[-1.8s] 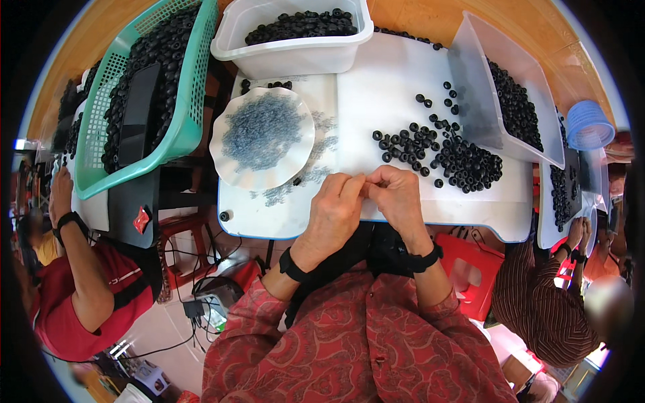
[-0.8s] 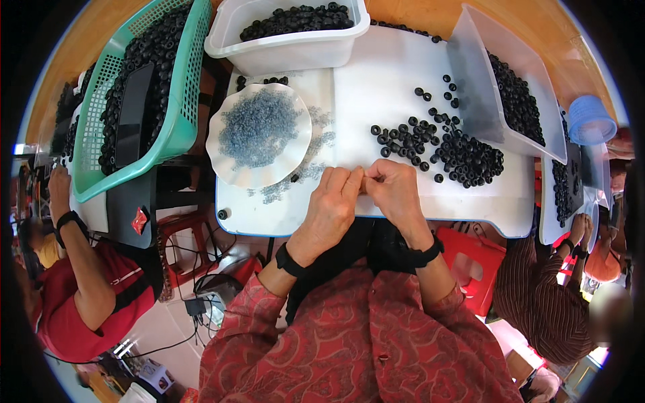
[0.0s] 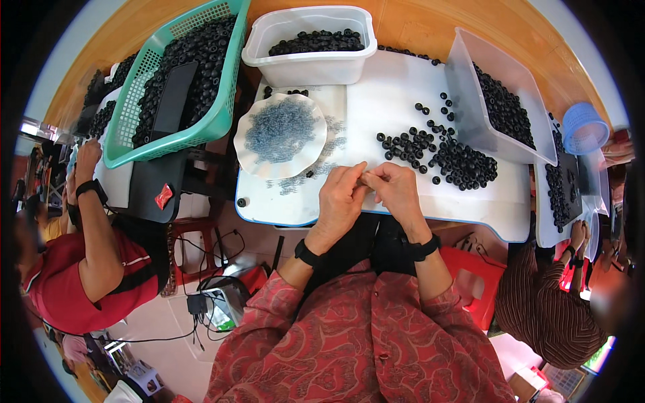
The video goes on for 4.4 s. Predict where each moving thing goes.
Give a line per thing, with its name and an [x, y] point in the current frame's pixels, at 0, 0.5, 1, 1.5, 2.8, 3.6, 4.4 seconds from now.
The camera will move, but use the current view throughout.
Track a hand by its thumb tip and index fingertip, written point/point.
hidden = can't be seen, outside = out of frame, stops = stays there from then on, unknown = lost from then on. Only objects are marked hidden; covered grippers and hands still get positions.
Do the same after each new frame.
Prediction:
black round plastic wheel: hidden [367, 178] [364, 182] [362, 182] [364, 188] [282, 192] hidden
small black plastic insert: hidden hidden hidden hidden [374, 191] [371, 189] [316, 200]
left hand: [363, 187]/[364, 166] [362, 184]/[367, 172] [361, 185]/[363, 172] [359, 186]/[362, 173] [359, 194]/[365, 178] [287, 199]/[281, 185] [343, 241]/[351, 233]
right hand: [364, 175]/[368, 181] [374, 173]/[369, 176] [374, 183]/[372, 176] [371, 185]/[369, 178] [377, 197]/[376, 188] [375, 195]/[376, 189] [326, 202]/[323, 193]

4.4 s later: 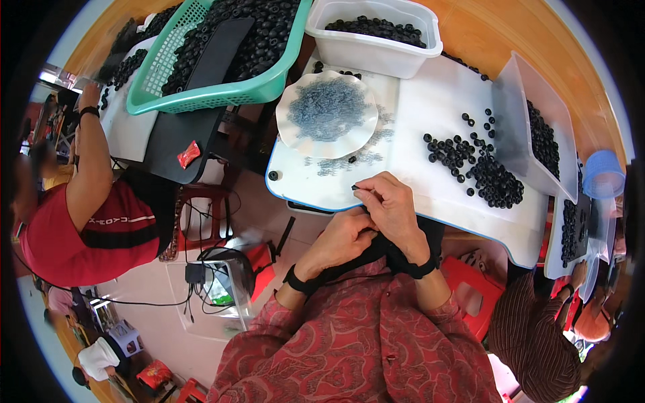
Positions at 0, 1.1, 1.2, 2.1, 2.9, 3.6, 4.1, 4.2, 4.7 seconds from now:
black round plastic wheel: hidden hidden hidden hidden [380, 191] [384, 192] [389, 192] [392, 190] [404, 191]
small black plastic insert: [355, 187] [338, 187] stops
left hand: [370, 234]/[379, 227] [373, 232]/[378, 226] [373, 232]/[378, 226] [373, 232]/[379, 226] [372, 193]/[380, 181] [377, 193]/[384, 182] [383, 193]/[389, 182] [386, 192]/[392, 180] [396, 193]/[403, 183]
right hand: [362, 191]/[360, 181] [377, 168]/[378, 166] [376, 168]/[377, 167] [372, 168]/[376, 164] [398, 190]/[399, 187] [396, 197]/[398, 193] [394, 204]/[399, 194] [397, 205]/[403, 193] [409, 202]/[413, 195]

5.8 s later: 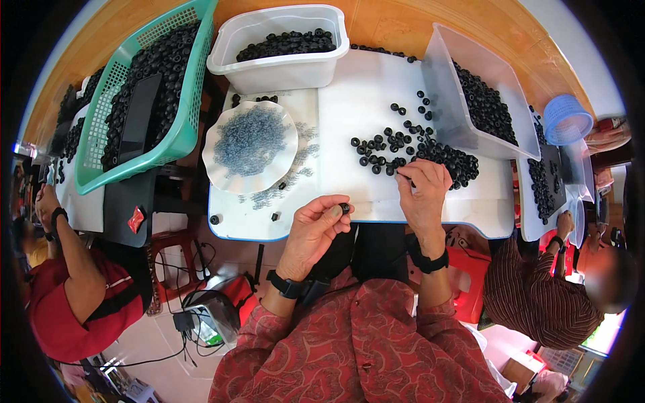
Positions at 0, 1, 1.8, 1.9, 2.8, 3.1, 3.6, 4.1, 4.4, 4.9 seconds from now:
small black plastic insert: hidden [384, 148] [367, 199] [364, 202] [357, 205] stops
right hand: [402, 178]/[402, 172] [389, 147]/[390, 146] [371, 204]/[369, 191] [369, 206]/[366, 197] [362, 209]/[362, 200] [362, 209]/[362, 199] [362, 209]/[363, 199] [362, 210]/[363, 201] [362, 209]/[363, 200] [358, 210]/[357, 200]

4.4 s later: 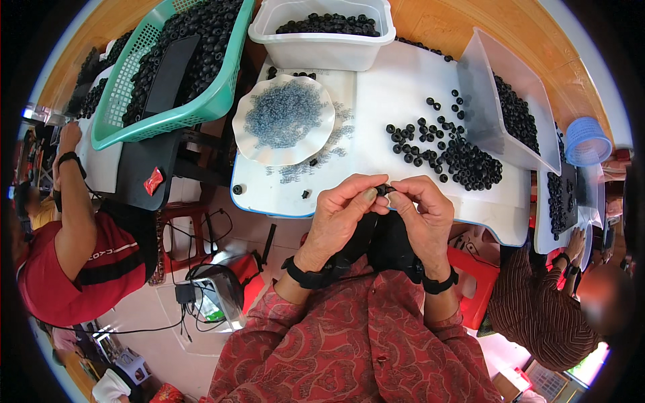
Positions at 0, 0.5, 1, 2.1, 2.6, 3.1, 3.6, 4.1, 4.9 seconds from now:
black round plastic wheel: [381, 189] [378, 190] [377, 190] [375, 192] [376, 196] [372, 197] [373, 199] [371, 201] [378, 195]
left hand: [373, 193]/[384, 176] [372, 194]/[379, 178] [368, 192]/[378, 177] [368, 196]/[375, 182] [368, 199]/[374, 188] [366, 202]/[372, 186] [367, 204]/[374, 189] [365, 205]/[371, 191] [370, 198]/[377, 184]
right hand: [394, 195]/[396, 185] [389, 195]/[389, 185] [390, 195]/[390, 185] [387, 195]/[389, 188] [385, 198]/[386, 192] [383, 200]/[384, 194] [384, 204]/[385, 196] [381, 204]/[381, 200] [391, 200]/[389, 189]

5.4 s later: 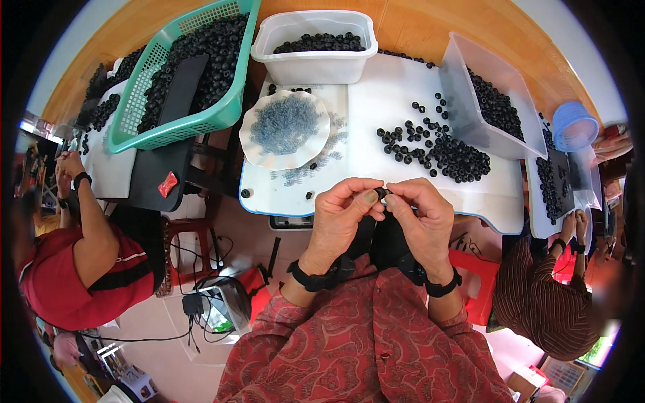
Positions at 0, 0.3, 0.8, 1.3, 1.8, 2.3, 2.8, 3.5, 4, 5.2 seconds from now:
black round plastic wheel: [380, 192] [383, 198] [372, 197] [363, 198] [356, 194] [355, 196] [350, 199] [353, 207] [363, 217] [362, 214]
small black plastic insert: hidden hidden [388, 198] [377, 201] [362, 196] [358, 197] [356, 200] hidden hidden hidden
left hand: [371, 195]/[378, 182] [374, 198]/[382, 186] [358, 198]/[373, 183] [350, 200]/[362, 186] [344, 197]/[353, 183] [344, 200]/[351, 185] [345, 201]/[350, 185] [343, 207]/[350, 197] [355, 218]/[362, 210] [353, 213]/[360, 207]
right hand: [393, 198]/[392, 188] [392, 205]/[393, 199] [396, 204]/[392, 191] [384, 204]/[380, 193] [370, 202]/[364, 190] [365, 202]/[359, 193] [363, 203]/[358, 194] [363, 209]/[360, 202] [368, 222]/[370, 218] [368, 216]/[371, 215]

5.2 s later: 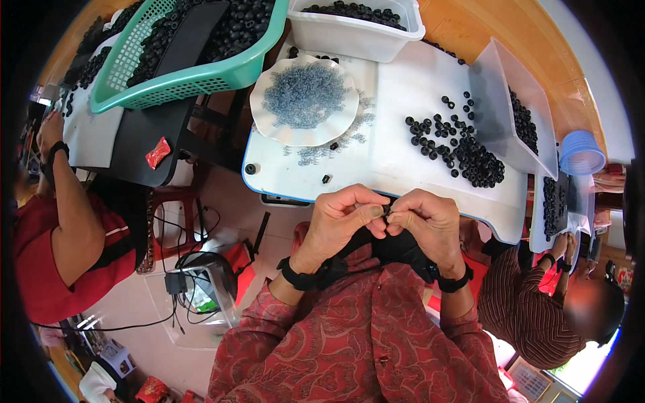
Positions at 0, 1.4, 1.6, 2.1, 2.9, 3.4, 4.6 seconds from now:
black round plastic wheel: [386, 210] [384, 159] hidden hidden hidden hidden [401, 178]
left hand: [377, 207]/[385, 201] [381, 160]/[384, 156] [380, 159]/[382, 155] [382, 162]/[386, 159] [382, 164]/[386, 158] [382, 162]/[385, 158] [394, 173]/[399, 167]
right hand: [392, 212]/[396, 212] [389, 164]/[390, 157] [388, 165]/[389, 160] [391, 170]/[392, 166] [393, 173]/[396, 162] [389, 170]/[390, 166] [411, 185]/[411, 177]

